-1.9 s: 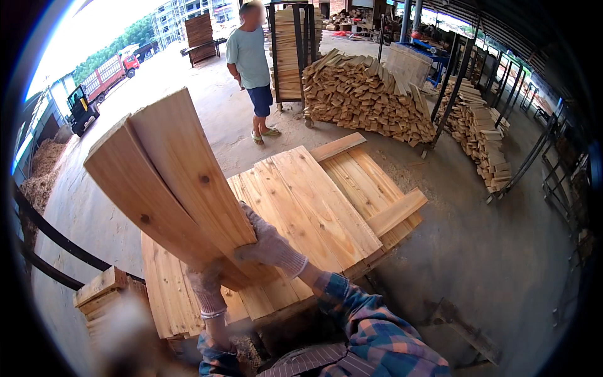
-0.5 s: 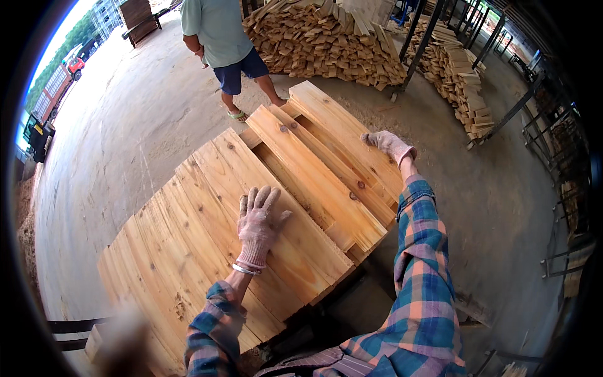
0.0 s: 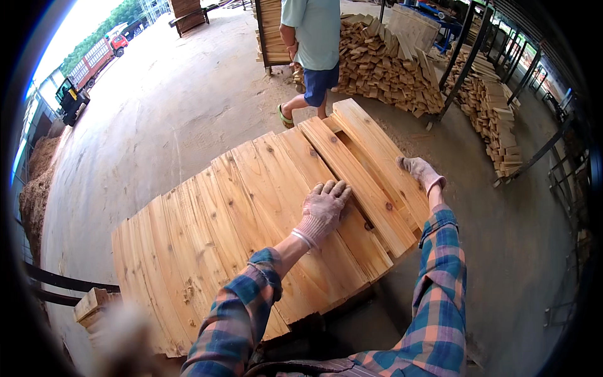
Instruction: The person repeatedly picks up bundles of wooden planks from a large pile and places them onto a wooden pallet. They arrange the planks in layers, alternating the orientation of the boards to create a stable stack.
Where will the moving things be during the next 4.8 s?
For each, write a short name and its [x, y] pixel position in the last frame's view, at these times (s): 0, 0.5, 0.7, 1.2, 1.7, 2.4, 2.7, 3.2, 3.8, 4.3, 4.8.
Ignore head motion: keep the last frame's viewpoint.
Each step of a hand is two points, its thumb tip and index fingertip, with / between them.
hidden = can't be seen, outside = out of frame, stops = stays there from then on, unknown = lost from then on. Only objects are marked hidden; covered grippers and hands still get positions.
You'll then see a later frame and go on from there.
flat wooden slat: [384, 160] [388, 172] [365, 162] [440, 207] [384, 285] [172, 335] [167, 339] [171, 332] [172, 327] [179, 328] [179, 328]
pale wooden slat: [384, 157] [388, 168] [365, 158] [438, 204] [383, 283] [170, 324] [162, 327] [134, 221] [150, 214] stops
yellowish wooden slat: hidden hidden hidden hidden hidden [87, 309] [87, 309] [87, 309] [83, 309] [92, 324] [148, 307]
bark-edged wooden slat: hidden hidden hidden hidden hidden [91, 313] [91, 313] [91, 313] [87, 311] [94, 326] [148, 311]
left hand: [344, 206]/[347, 188] [322, 213]/[310, 190] [313, 212]/[300, 191] [314, 211]/[302, 189] [172, 265]/[161, 250] [217, 370]/[219, 363] [191, 367]/[189, 358] [174, 310]/[161, 300] [181, 301]/[169, 295] [146, 314]/[144, 299] [142, 297]/[165, 283]
right hand: [409, 175]/[397, 160] [408, 180]/[400, 168] [369, 184]/[377, 146] [441, 206]/[437, 205] [397, 278]/[393, 269] [217, 343]/[182, 311] [185, 336]/[162, 312] [149, 227]/[133, 211] [112, 297]/[92, 278] [122, 318]/[117, 297] [209, 341]/[195, 289]

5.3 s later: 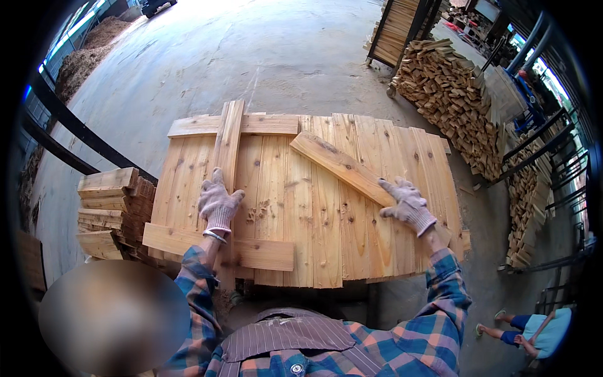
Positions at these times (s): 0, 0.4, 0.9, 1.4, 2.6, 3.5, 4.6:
flat wooden slat: [219, 247] [219, 247] [219, 247] [219, 247] [218, 246] [211, 224] [211, 224]
yellowish wooden slat: [363, 179] [387, 138] [380, 131] [368, 123] stops
bark-edged wooden slat: [223, 184] [222, 181] [220, 181] [222, 192] [382, 245] [264, 269] [264, 269]
wide rough wooden plank: [123, 301] [123, 301] [123, 301] [123, 301] [123, 301] [123, 301] [104, 297]
short tan wooden plank: hidden hidden hidden hidden hidden [158, 349] [140, 341]
left hand: [240, 196]/[215, 172] [237, 198]/[212, 173] [230, 201]/[212, 173] [235, 190]/[212, 170] [244, 264]/[232, 229] outside/[188, 372] [167, 357]/[150, 352]
right hand: [386, 212]/[384, 181] [392, 156]/[377, 135] [371, 128]/[364, 121] [284, 155]/[287, 141] [379, 246]/[361, 238] [163, 300]/[159, 287] [128, 299]/[135, 302]

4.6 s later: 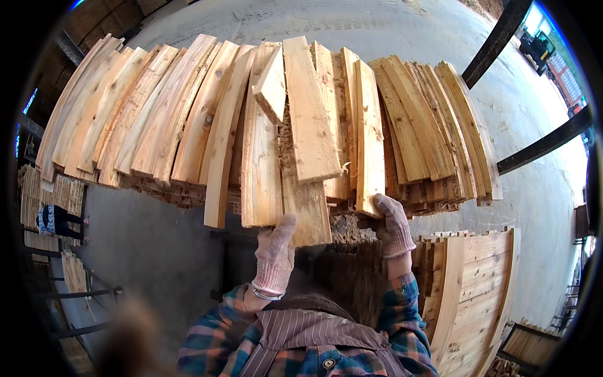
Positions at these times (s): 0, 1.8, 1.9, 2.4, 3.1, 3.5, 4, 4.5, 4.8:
wide rough wooden plank: [369, 139] [361, 123] [355, 158] [338, 184] [530, 285] [525, 357] [493, 343] [459, 336] [461, 343]
wide pale wooden plank: [309, 111] [338, 104] [327, 132] [319, 127] [504, 235] [536, 321] [499, 318] [485, 315] [487, 322]
short wooden plank: [270, 85] [320, 84] [303, 96] [312, 107] [526, 335] hidden [514, 363] [495, 336] [493, 331]
short tan wooden plank: [305, 203] [339, 181] [319, 206] [307, 210] [511, 283] [509, 336] [495, 320] [479, 298] [477, 297]
narrow wooden plank: hidden hidden hidden hidden hidden hidden [493, 308] [479, 287] [477, 285]
left hand: [286, 243]/[291, 220] [343, 209]/[349, 204] [334, 275]/[333, 248] [305, 235]/[320, 227] [456, 289]/[468, 289] [484, 341]/[497, 331] [503, 329]/[498, 323] [493, 299]/[483, 293] [488, 286]/[485, 291]
right hand: [378, 195]/[368, 198] [367, 158]/[377, 149] [358, 208]/[371, 182] [340, 196]/[340, 186] [485, 375]/[523, 333] [496, 364]/[508, 351] [495, 342]/[493, 335] [460, 339]/[458, 339] [467, 341]/[460, 344]

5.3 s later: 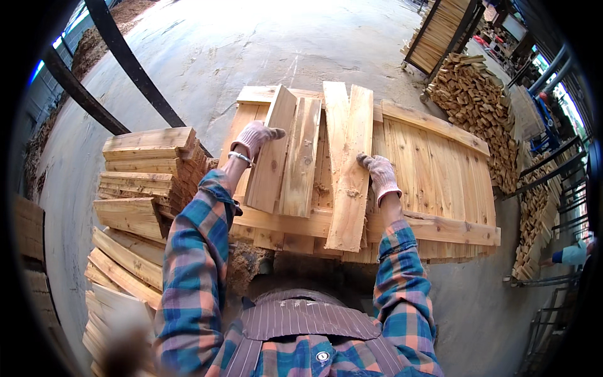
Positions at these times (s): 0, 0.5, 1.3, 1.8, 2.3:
wide rough wooden plank: [352, 170] [340, 168] [332, 168] [311, 165] [303, 163]
wide pale wooden plank: [335, 132] [327, 143] hidden hidden hidden
narrow wooden plank: [262, 149] [252, 151] [238, 156] [233, 151] [227, 149]
left hand: [285, 135]/[272, 136] [282, 136]/[263, 122] [233, 148]/[226, 136] [227, 150]/[222, 139] [221, 148]/[217, 137]
right hand: [362, 161]/[364, 163] [354, 157]/[355, 158] [336, 168]/[341, 155] [311, 161]/[324, 150] [300, 161]/[321, 149]

